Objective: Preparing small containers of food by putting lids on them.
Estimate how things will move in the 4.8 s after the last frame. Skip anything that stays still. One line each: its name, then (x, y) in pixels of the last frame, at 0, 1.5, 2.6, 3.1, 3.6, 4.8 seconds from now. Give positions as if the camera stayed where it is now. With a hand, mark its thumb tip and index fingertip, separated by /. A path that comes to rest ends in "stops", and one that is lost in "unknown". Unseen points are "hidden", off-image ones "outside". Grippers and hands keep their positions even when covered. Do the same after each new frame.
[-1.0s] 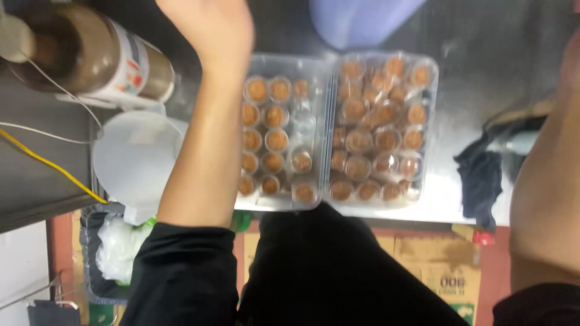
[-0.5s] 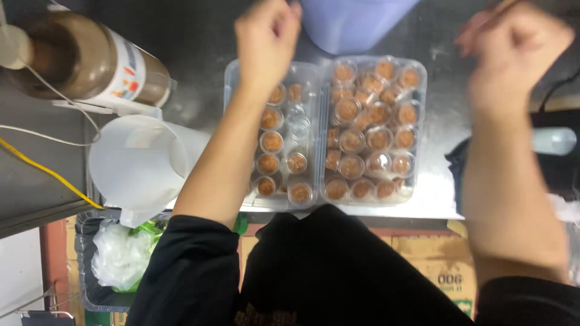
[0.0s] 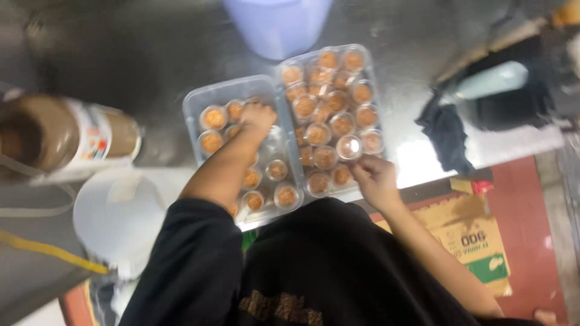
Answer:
small clear cup of orange food: (254, 201) hidden hidden (265, 181) (265, 185) (333, 170)
small clear plastic lid: hidden hidden (317, 173) (262, 182) (263, 184) (333, 170)
left hand: (262, 120)/(264, 120) (278, 129)/(276, 125) (257, 190)/(259, 191) (256, 179)/(257, 172) (251, 180)/(258, 171) (335, 170)/(324, 154)
right hand: (352, 162)/(356, 171) (322, 174)/(328, 162) (309, 184)/(315, 175) (266, 202)/(270, 191) (261, 203)/(259, 188) (340, 181)/(331, 160)

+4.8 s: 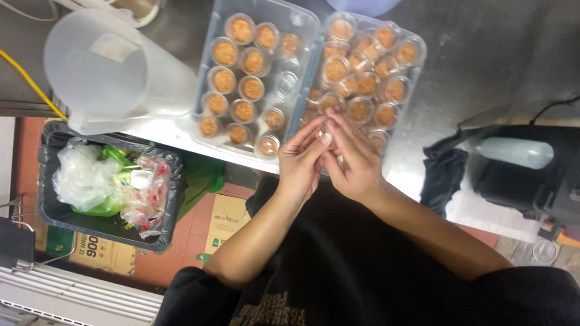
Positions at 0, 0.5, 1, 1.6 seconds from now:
small clear cup of orange food: (324, 136) (371, 149) (331, 141) (317, 137)
small clear plastic lid: (324, 134) (371, 147) (333, 140) (318, 136)
left hand: (326, 137)/(325, 117) (372, 150)/(374, 129) (333, 148)/(341, 137) (322, 149)/(330, 140)
right hand: (325, 147)/(329, 118) (369, 159)/(392, 126) (324, 144)/(346, 114) (304, 143)/(325, 108)

